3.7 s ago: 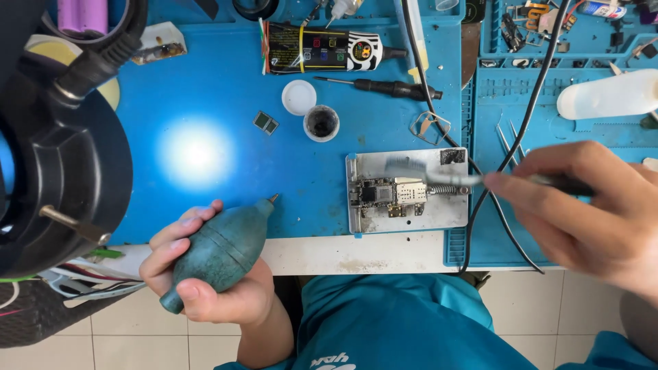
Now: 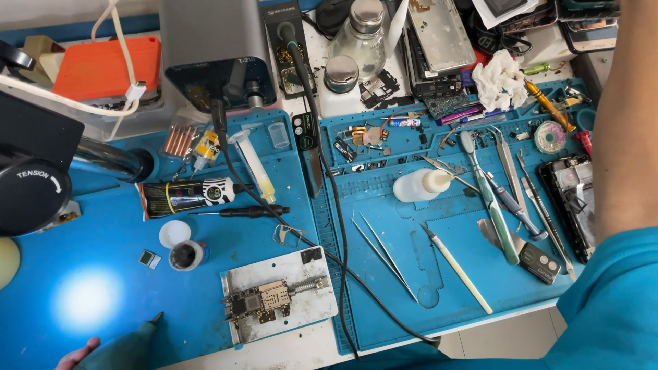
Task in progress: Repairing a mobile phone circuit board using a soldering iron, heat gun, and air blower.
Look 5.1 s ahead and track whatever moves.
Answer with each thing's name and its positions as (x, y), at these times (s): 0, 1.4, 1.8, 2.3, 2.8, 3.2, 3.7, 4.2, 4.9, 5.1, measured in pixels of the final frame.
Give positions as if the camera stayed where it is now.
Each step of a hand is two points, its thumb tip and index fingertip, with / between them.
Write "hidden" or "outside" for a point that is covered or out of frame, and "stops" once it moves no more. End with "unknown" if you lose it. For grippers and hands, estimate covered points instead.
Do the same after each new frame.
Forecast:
green rubber air blower: hidden outside outside (191, 316) (214, 322) (209, 328) (219, 328) (193, 323) (202, 299) (196, 294)

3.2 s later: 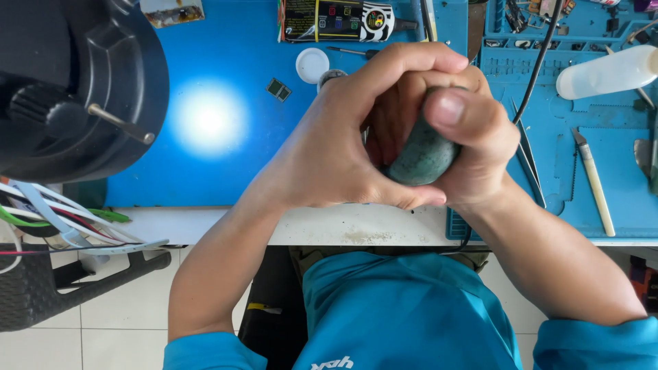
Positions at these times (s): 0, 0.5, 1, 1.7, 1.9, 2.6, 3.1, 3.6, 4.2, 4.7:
green rubber air blower: (424, 147) (431, 151) (415, 133) (420, 110) (415, 103) (415, 101) (411, 103) (409, 110) (412, 111) (408, 103)
left hand: (449, 203)/(459, 62) (453, 208)/(463, 66) (441, 195)/(453, 55) (442, 165)/(446, 23) (437, 159)/(439, 19) (435, 153)/(440, 22) (438, 157)/(440, 26) (437, 163)/(440, 36) (439, 160)/(442, 34) (439, 151)/(439, 36)
right hand: (432, 110)/(399, 146) (452, 112)/(402, 146) (446, 109)/(376, 118) (440, 47)/(390, 101) (436, 46)/(374, 85) (424, 29)/(400, 85) (424, 42)/(376, 91) (420, 46)/(371, 93) (415, 46)/(386, 99) (409, 38)/(368, 86)

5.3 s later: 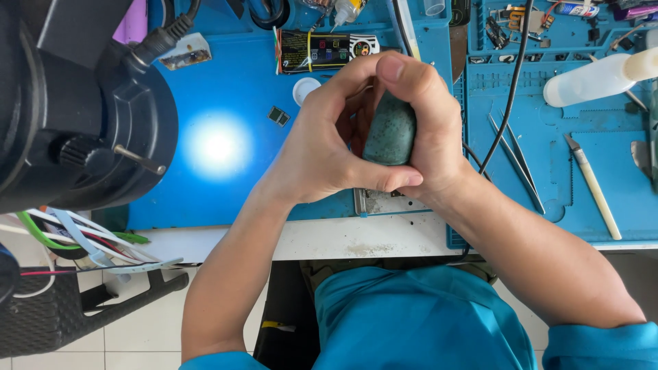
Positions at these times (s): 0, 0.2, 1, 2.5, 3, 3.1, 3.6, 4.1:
green rubber air blower: (390, 129) (385, 127) (384, 133) (380, 138) (383, 145) (385, 146) (394, 148) (396, 149)
left hand: (415, 174)/(411, 67) (414, 174)/(408, 64) (414, 180)/(408, 70) (408, 183)/(401, 78) (413, 194)/(408, 82) (413, 198)/(410, 80) (419, 196)/(413, 77) (420, 188)/(400, 99)
right hand: (387, 65)/(362, 95) (389, 74)/(351, 111) (389, 83)/(349, 118) (374, 81)/(357, 127) (385, 97)/(355, 131) (383, 97)/(356, 138) (388, 90)/(372, 141) outside/(525, 60)

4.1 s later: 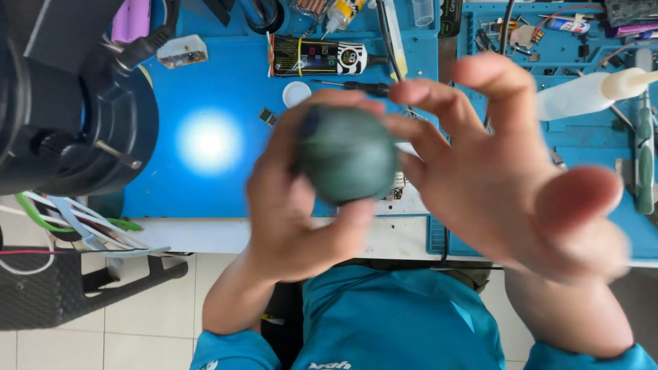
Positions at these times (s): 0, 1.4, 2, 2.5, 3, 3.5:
green rubber air blower: (347, 154) (320, 209) (323, 204) (318, 199) (311, 196) (316, 241)
left hand: (369, 192)/(350, 108) (351, 207)/(332, 201) (344, 207)/(336, 190) (332, 203)/(332, 180) (321, 197)/(319, 185) (277, 247)/(304, 213)

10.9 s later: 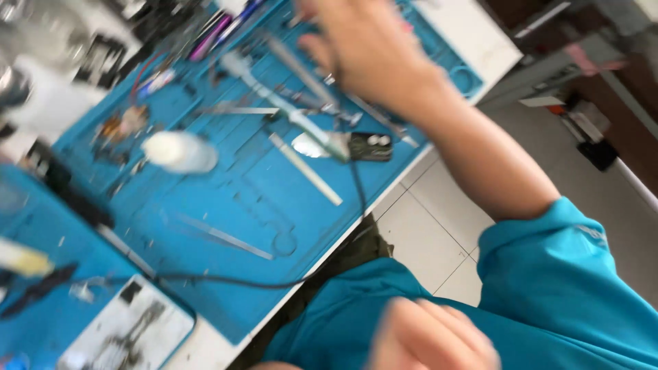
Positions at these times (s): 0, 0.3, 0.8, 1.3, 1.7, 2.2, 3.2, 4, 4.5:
soldering iron: hidden (316, 8) outside (284, 274) (194, 311) outside (90, 288) (201, 332) outside
desoldering wick spool: hidden hidden hidden (274, 321) outside outside outside outside outside
left hand: (410, 359)/outside (296, 351)/(300, 348) (256, 324)/(277, 343) (271, 346)/(264, 271) outside outside outside outside outside
right hand: (304, 35)/(305, 17) (322, 11)/(307, 7) (346, 13)/(341, 29) (284, 359)/(334, 367) outside outside outside/(163, 347) (220, 343)/(209, 341) outside

